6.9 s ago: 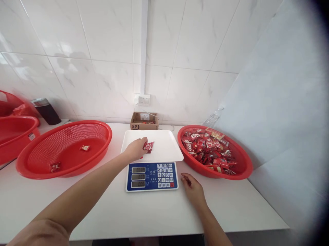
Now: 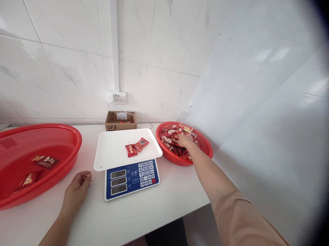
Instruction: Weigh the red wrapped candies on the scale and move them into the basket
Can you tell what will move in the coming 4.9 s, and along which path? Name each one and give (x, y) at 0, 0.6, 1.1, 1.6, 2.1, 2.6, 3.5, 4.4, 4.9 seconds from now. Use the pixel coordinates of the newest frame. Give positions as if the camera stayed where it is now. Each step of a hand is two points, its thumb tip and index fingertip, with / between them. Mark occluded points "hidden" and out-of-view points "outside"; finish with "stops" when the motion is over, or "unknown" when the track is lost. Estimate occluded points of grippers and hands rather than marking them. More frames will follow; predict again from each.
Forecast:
small orange-red candy: hidden (157, 136) (138, 148) stops
dark red wrapped candy: hidden hidden hidden hidden (159, 141) (138, 157) stops
red candy with gold print: hidden hidden hidden hidden (162, 135) (151, 136) (128, 140) stops
right hand: (174, 140)/(177, 136) (157, 139)/(154, 136) (178, 145)/(179, 136) (186, 141)/(184, 139) (161, 138)/(160, 134) (143, 140)/(146, 137) (178, 142)/(175, 139) (186, 136)/(185, 137) (175, 140)/(174, 137)

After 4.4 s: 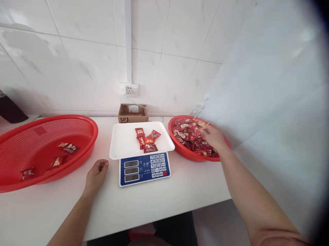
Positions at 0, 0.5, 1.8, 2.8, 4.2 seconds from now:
small orange-red candy: (149, 140) (149, 140) (149, 140) (148, 141) (184, 136)
red candy with dark logo: hidden (182, 134) (161, 137) stops
right hand: (201, 130)/(199, 131) (188, 134)/(187, 130) (174, 150)/(172, 145) (150, 143)/(149, 141) (183, 139)/(181, 136)

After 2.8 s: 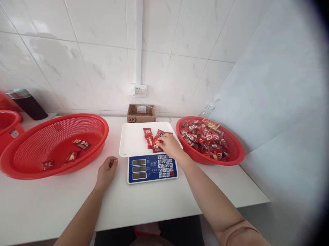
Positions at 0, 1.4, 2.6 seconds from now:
small orange-red candy: (156, 141) (193, 137) hidden
red candy with dark logo: (169, 135) (169, 135) (166, 141)
right hand: (158, 143)/(157, 141) (192, 140)/(190, 137) (169, 137)/(167, 133)

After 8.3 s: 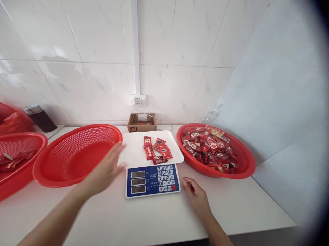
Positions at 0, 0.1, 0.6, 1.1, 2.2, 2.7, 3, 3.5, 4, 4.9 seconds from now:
red perforated plastic basket: (79, 154) (79, 154) (79, 154) (79, 154) (79, 154) (78, 155) (78, 148) stops
red candy with dark logo: (159, 143) (159, 143) (159, 142) (121, 130) hidden hidden hidden hidden hidden hidden
small orange-red candy: hidden hidden hidden hidden hidden hidden hidden (160, 152) (148, 148) (148, 148)
red candy with dark logo: (166, 152) (166, 152) (162, 145) (122, 131) (89, 159) stops
right hand: (185, 183)/(183, 179) (185, 183)/(183, 179) (185, 185)/(182, 180) (185, 185)/(182, 181) (185, 185)/(182, 181) (184, 185)/(182, 181) (186, 185)/(184, 181) (166, 147)/(167, 136) (191, 153)/(188, 141) (171, 141)/(171, 136)

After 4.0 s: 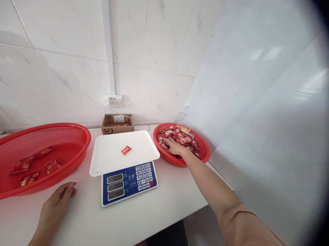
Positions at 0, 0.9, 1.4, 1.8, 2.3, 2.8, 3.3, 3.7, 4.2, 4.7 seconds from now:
red candy with gold lettering: hidden (143, 146) (135, 153) stops
dark red wrapped candy: hidden (154, 147) (158, 140) (142, 149) stops
dark red candy with white lettering: hidden (151, 136) (164, 129) (166, 127) (181, 137) hidden hidden hidden hidden hidden
maroon wrapped candy: hidden hidden hidden hidden hidden (176, 144) (148, 137) (141, 138) (137, 138) (134, 148)
red and black wrapped candy: hidden hidden hidden hidden hidden hidden (149, 144) (128, 160) stops
right hand: (166, 149)/(163, 139) (148, 141)/(148, 136) (157, 129)/(158, 131) (158, 128)/(160, 129) (178, 141)/(183, 132) (177, 144)/(174, 144) (153, 140)/(153, 138) (144, 141)/(144, 140) (141, 145)/(139, 140) (153, 150)/(150, 147)

